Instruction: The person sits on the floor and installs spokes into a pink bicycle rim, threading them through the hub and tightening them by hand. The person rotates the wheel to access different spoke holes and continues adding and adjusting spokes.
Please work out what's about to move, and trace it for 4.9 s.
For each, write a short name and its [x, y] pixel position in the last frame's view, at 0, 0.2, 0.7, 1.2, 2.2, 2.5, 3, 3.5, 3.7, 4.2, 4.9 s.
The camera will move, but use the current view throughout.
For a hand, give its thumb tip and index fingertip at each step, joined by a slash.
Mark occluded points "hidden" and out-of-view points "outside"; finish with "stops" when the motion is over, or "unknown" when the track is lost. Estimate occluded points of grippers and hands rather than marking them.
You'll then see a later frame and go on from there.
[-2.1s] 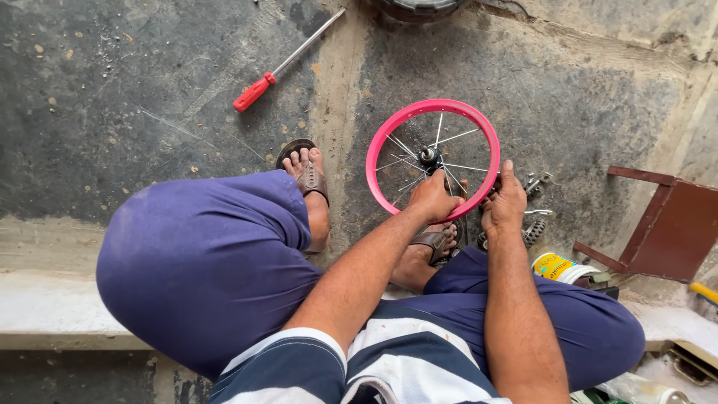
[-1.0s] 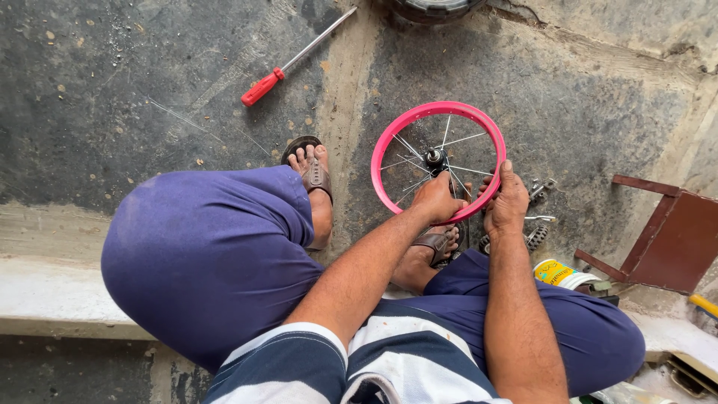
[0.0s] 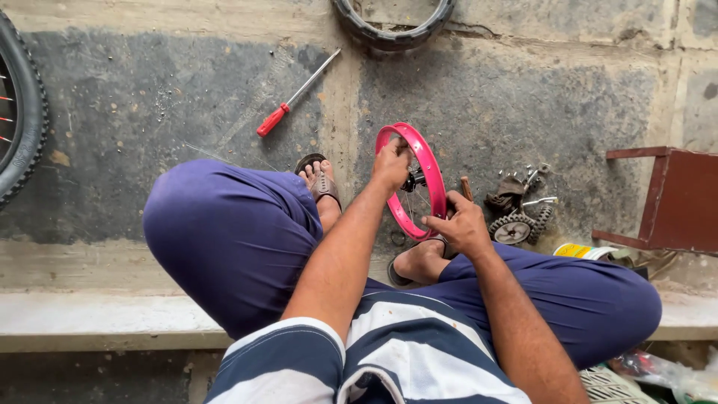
pink spoked bicycle wheel rim: [412, 181] [409, 170] [427, 156] [438, 161] [441, 165] [442, 164] [442, 165] stops
left hand: [409, 148]/[410, 143] [415, 147]/[417, 140] [450, 178]/[452, 170] [465, 190]/[466, 180] [460, 191]/[466, 181] [459, 191]/[466, 183] [458, 194]/[465, 185] [457, 194]/[463, 186] [458, 195]/[464, 187] [458, 197]/[463, 188] [458, 201]/[462, 192]
right hand: [425, 220]/[439, 213] [440, 197]/[442, 199] [454, 179]/[459, 174] [469, 187]/[474, 177] [471, 190]/[473, 180] [470, 190]/[473, 183] [469, 192]/[473, 184] [469, 195]/[474, 186] [468, 194]/[472, 187] stops

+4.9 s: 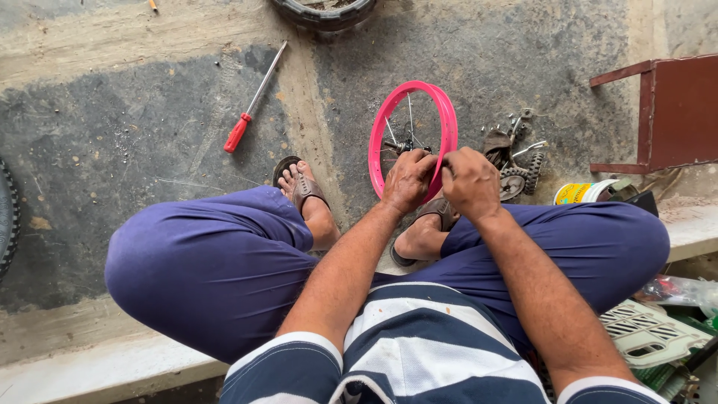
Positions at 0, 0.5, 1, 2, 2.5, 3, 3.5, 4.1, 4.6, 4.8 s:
pink spoked bicycle wheel rim: [413, 143] [409, 145] [405, 175] [404, 176] [407, 175] [407, 176] stops
left hand: [437, 170]/[440, 160] [445, 186]/[436, 166] [422, 172]/[429, 160] [425, 163]/[430, 157] stops
right hand: [445, 166]/[447, 159] [452, 135]/[454, 139] [439, 151]/[442, 154] [437, 161]/[438, 159] [441, 158]/[437, 147] [435, 160]/[433, 152] [432, 163]/[430, 154] [433, 161]/[430, 152] [436, 169]/[437, 136] [438, 169]/[445, 139]

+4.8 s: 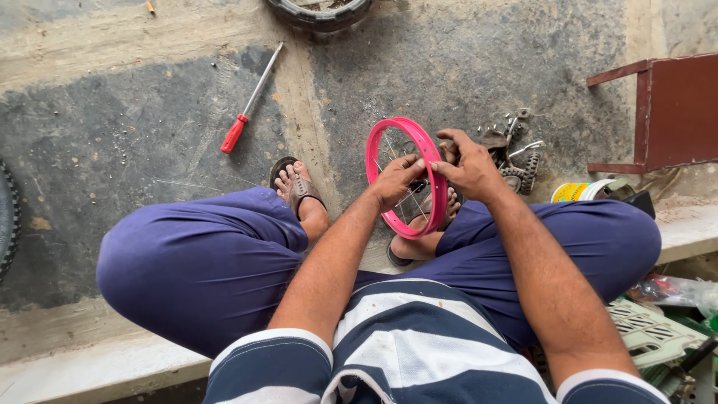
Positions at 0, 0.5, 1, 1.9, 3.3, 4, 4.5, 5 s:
pink spoked bicycle wheel rim: [406, 177] [402, 171] [399, 168] [397, 168] [405, 155] [410, 155] stops
left hand: [426, 162]/[435, 163] [416, 144]/[426, 146] [414, 144]/[419, 141] [410, 139]/[421, 141] [426, 153]/[431, 170] [432, 161]/[439, 173] [434, 160]/[439, 174] [437, 166]/[442, 176]
right hand: [435, 165]/[442, 135] [414, 180]/[433, 180] [412, 174]/[426, 174] [410, 172]/[425, 172] [421, 180]/[429, 180] [432, 179]/[433, 175] [433, 180]/[436, 178] [435, 184]/[440, 176]

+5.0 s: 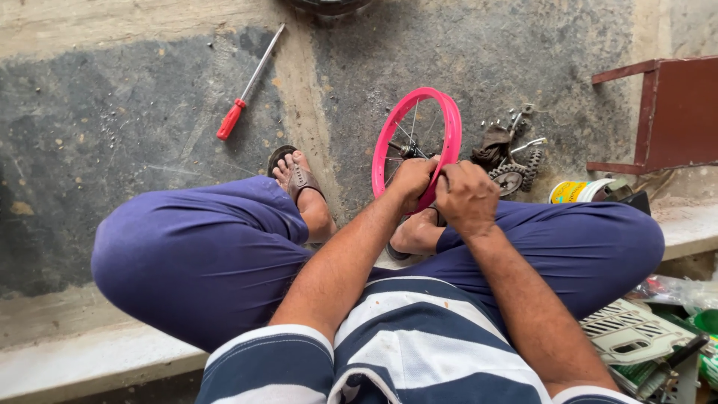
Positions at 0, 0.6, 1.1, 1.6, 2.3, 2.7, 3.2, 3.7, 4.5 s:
right hand: [440, 178]/[445, 170] [442, 180]/[446, 170] [439, 178]/[444, 175] [438, 179]/[446, 176] [441, 179]/[445, 176] [444, 177]/[446, 172] [444, 182]/[445, 174] [441, 185]/[444, 175] [453, 161]/[457, 153]

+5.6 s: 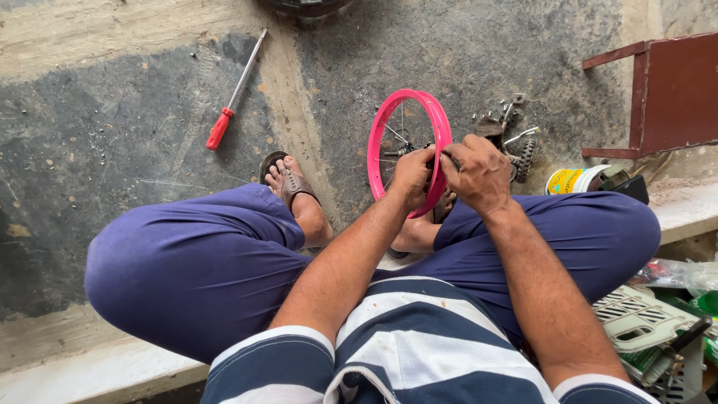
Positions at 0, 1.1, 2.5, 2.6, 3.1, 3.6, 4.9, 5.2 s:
pink spoked bicycle wheel rim: [409, 153] [406, 152] [410, 153] [410, 152] [410, 151] [409, 150] [416, 127] [418, 127]
left hand: [436, 146]/[443, 151] [421, 135]/[415, 136] [436, 144]/[446, 145] [435, 145]/[443, 136] [437, 140]/[447, 142] [435, 138]/[445, 140] [429, 143]/[420, 138] [433, 144]/[425, 138]
right hand: [444, 158]/[447, 152] [425, 166]/[437, 144] [433, 165]/[447, 136] [433, 165]/[448, 136] [433, 162]/[446, 133] [429, 170]/[446, 140] [435, 162]/[436, 155] [436, 164]/[440, 153]

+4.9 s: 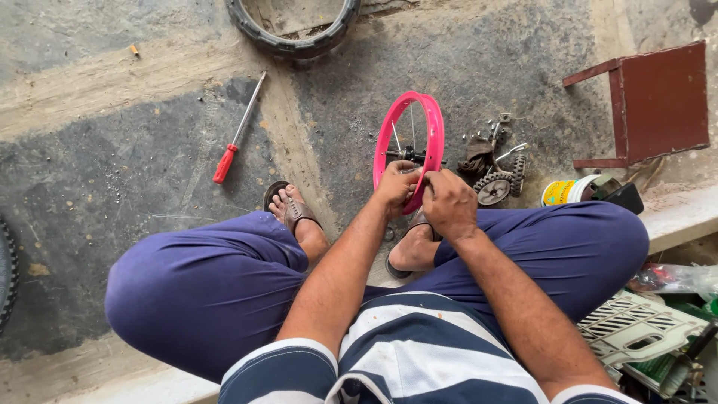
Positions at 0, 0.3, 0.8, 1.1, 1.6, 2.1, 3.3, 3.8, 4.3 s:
left hand: [422, 167]/[414, 162] [426, 168]/[419, 162] [431, 164]/[426, 162] [430, 160]/[432, 158] [432, 145]/[423, 144] [433, 147]/[425, 146] [432, 161]/[436, 161] stops
right hand: [427, 185]/[428, 178] [428, 186]/[432, 176] [433, 187]/[437, 176] [427, 181]/[437, 165] [424, 168]/[426, 158] [424, 172]/[429, 166] [446, 173]/[451, 176] [450, 170]/[451, 167] [448, 175]/[448, 169]

